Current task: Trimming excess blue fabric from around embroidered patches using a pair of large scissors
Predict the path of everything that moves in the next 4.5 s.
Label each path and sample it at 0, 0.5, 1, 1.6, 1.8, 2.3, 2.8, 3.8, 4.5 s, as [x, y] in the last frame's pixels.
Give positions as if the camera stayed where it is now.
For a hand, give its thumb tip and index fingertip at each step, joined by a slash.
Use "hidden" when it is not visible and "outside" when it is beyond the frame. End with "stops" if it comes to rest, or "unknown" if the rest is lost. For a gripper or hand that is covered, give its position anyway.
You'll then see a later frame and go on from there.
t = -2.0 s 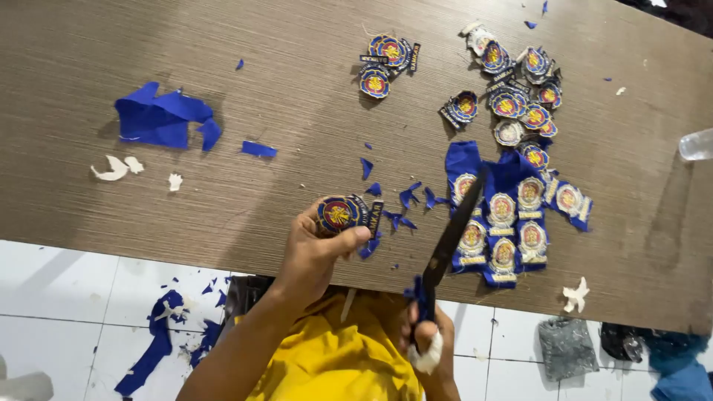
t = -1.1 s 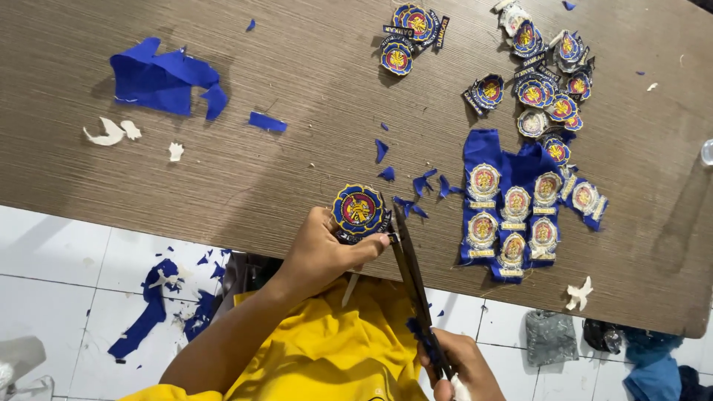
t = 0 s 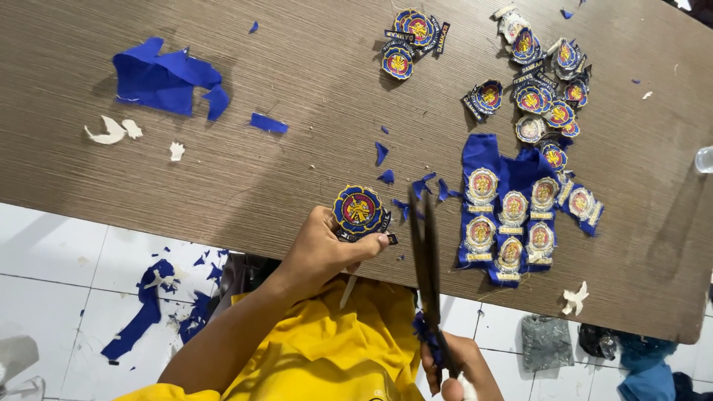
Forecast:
large black scissors: [430, 303] [422, 296] [409, 293] [410, 291] [411, 289] [414, 282] [424, 282] [451, 291] [463, 286]
round embroidered DAMKAR patch: [360, 213] [370, 224] [376, 228] [376, 232] [373, 229] [362, 220] [364, 221] [380, 198] [388, 203]
left hand: [388, 238]/[367, 243] [388, 227]/[372, 249] [395, 228]/[372, 247] [394, 231]/[384, 244] [391, 229]/[385, 238] [322, 193]/[383, 200] [359, 221]/[387, 206] [353, 205]/[365, 196] [358, 211]/[371, 204]
right hand: [451, 373]/[425, 371] [443, 363]/[413, 359] [427, 362]/[399, 341] [422, 362]/[405, 352] [415, 354]/[409, 353] [413, 338]/[407, 339] [411, 329]/[411, 337] [430, 329]/[470, 337] [446, 320]/[492, 335]

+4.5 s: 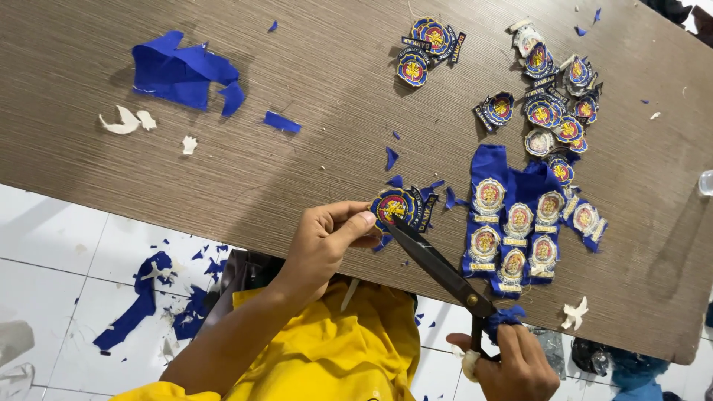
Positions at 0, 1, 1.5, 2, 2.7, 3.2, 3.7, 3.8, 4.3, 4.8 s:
large black scissors: [468, 295] [489, 304] [486, 304] [474, 297] [478, 296] [483, 299] [478, 297] [475, 298] [481, 303] [469, 306]
round embroidered DAMKAR patch: [401, 209] [404, 216] [404, 222] [396, 206] [402, 217] [399, 218] [405, 222] [406, 224] [408, 226] [401, 218]
left hand: [371, 216]/[384, 210] [374, 219]/[384, 215] [375, 225]/[387, 216] [368, 218]/[380, 218] [373, 225]/[385, 219] [372, 227]/[383, 217] [372, 231]/[385, 228] [373, 233]/[386, 232] [374, 223]/[385, 218] [367, 217]/[375, 217]
right hand: [449, 328]/[496, 346] [474, 329]/[521, 384] [473, 331]/[521, 375] [465, 324]/[510, 346] [465, 319]/[513, 373] [472, 325]/[518, 376] [464, 320]/[513, 373] [461, 322]/[509, 374] [473, 324]/[524, 355] [471, 328]/[518, 359]

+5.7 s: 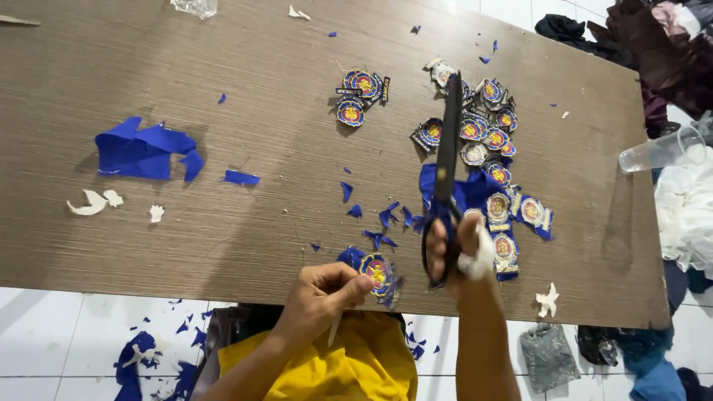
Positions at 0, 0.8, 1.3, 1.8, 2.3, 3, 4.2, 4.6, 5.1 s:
large black scissors: [444, 182] [422, 191] [423, 207] [468, 178] [432, 191] [418, 202] [470, 284] [445, 288] [460, 286]
round embroidered DAMKAR patch: [380, 276] [361, 243] [390, 275] [419, 243] [380, 268] [379, 271] [355, 223] [354, 219] [352, 217]
left hand: [371, 280]/[362, 299] [345, 259]/[335, 274] [366, 286]/[380, 270] [361, 280]/[369, 272] [378, 247]/[374, 247] [377, 257]/[371, 248] [341, 235]/[329, 228] [343, 232]/[332, 226] [338, 231]/[335, 217]
right hand: [474, 216]/[438, 236] [439, 236]/[413, 252] [399, 272]/[397, 271] [431, 237]/[430, 248] [393, 266]/[390, 252] [386, 259]/[388, 267] [450, 316]/[475, 327] [439, 317]/[482, 334] [453, 314]/[491, 334]

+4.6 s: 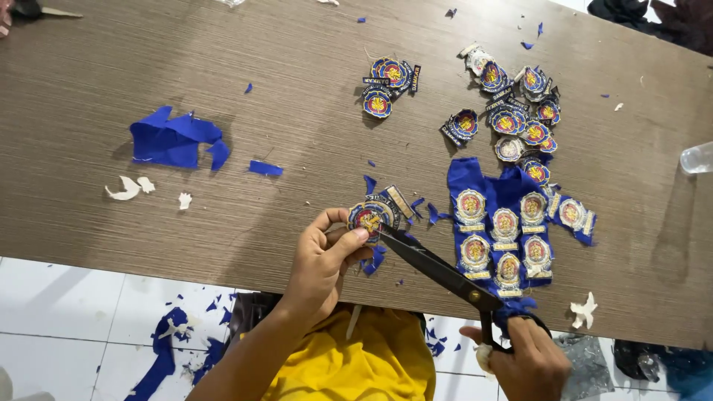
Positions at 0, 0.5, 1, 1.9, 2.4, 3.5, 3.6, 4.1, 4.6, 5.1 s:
large black scissors: [470, 293] [487, 292] [481, 290] [476, 289] [471, 288] [490, 292] [489, 290] [482, 290] [467, 283] [477, 281]
left hand: [364, 230]/[353, 223] [359, 230]/[357, 214] [359, 229]/[363, 222] [359, 227]/[371, 226] [361, 235]/[371, 227] [356, 226]/[369, 221] [357, 225]/[371, 222] [355, 225]/[367, 221] [375, 243]/[374, 230] [373, 244]/[375, 229]
right hand: [462, 323]/[508, 344] [477, 320]/[518, 345] [479, 319]/[526, 345] [479, 318]/[514, 344] [471, 322]/[507, 338] [490, 315]/[534, 336] [489, 314]/[533, 335] [487, 314]/[525, 349] [470, 312]/[511, 343] [477, 317]/[506, 330]

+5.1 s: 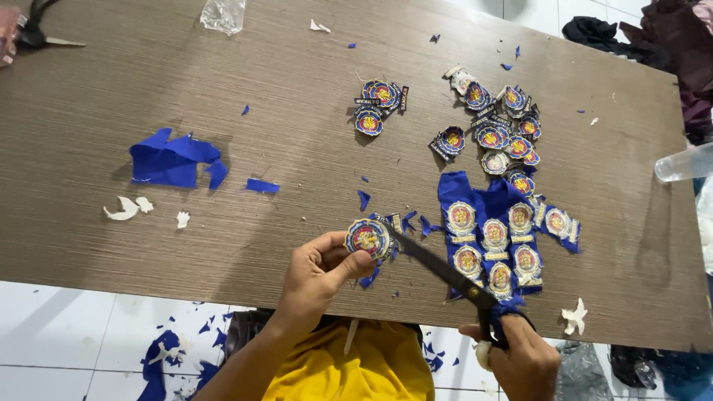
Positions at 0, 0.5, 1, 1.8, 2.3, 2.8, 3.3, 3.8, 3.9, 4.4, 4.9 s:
large black scissors: [470, 290] [514, 239] [525, 239] [488, 226] [463, 229] [440, 233] [454, 249] [409, 328] stops
round embroidered DAMKAR patch: [371, 238] [410, 273] [416, 281] [392, 280] [390, 293] [378, 291] [373, 278] [357, 258] [357, 259] [355, 266] [356, 266]
left hand: [369, 255]/[371, 241] [389, 279]/[402, 268] [330, 244]/[347, 224] [413, 292]/[406, 270] [388, 283]/[390, 252] [388, 302]/[386, 289] [385, 291]/[378, 285] [371, 264]/[372, 266] [373, 267]/[374, 266] [373, 272]/[373, 277] [374, 273]/[372, 278]
right hand: [472, 325]/[500, 337] [444, 290]/[455, 294] [437, 289]/[456, 291] [417, 289]/[433, 291] [402, 290]/[423, 294] [401, 287]/[420, 290] [443, 314]/[429, 312] [432, 383]/[405, 385] [413, 356]/[405, 385] [420, 384]/[413, 387] [410, 385]/[413, 387]

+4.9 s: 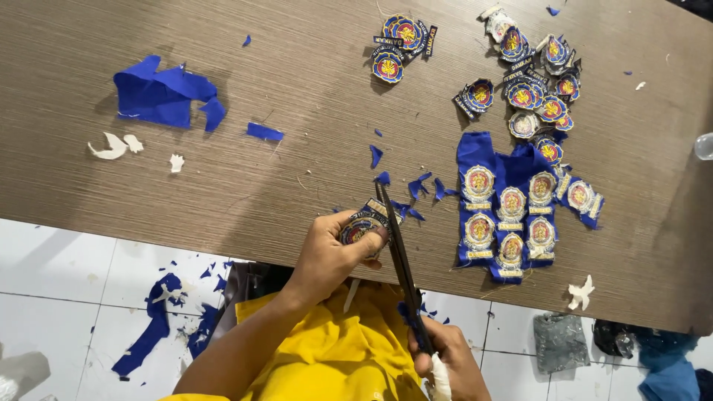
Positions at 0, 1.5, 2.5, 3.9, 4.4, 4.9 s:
large black scissors: [409, 293] [419, 287] [420, 298] [462, 246] [404, 289] [394, 300]
round embroidered DAMKAR patch: [365, 226] [374, 230] [395, 211] [387, 246] [359, 227] [360, 233]
left hand: [384, 236]/[382, 241] [383, 227]/[387, 221] [369, 217]/[369, 191] [408, 280]/[402, 266] [369, 234]/[366, 235] [376, 241]/[372, 238]
right hand: [410, 349]/[413, 352] [436, 352]/[409, 339] [440, 355]/[406, 353] [394, 282]/[406, 257] [412, 348]/[385, 343] [410, 359]/[391, 364]

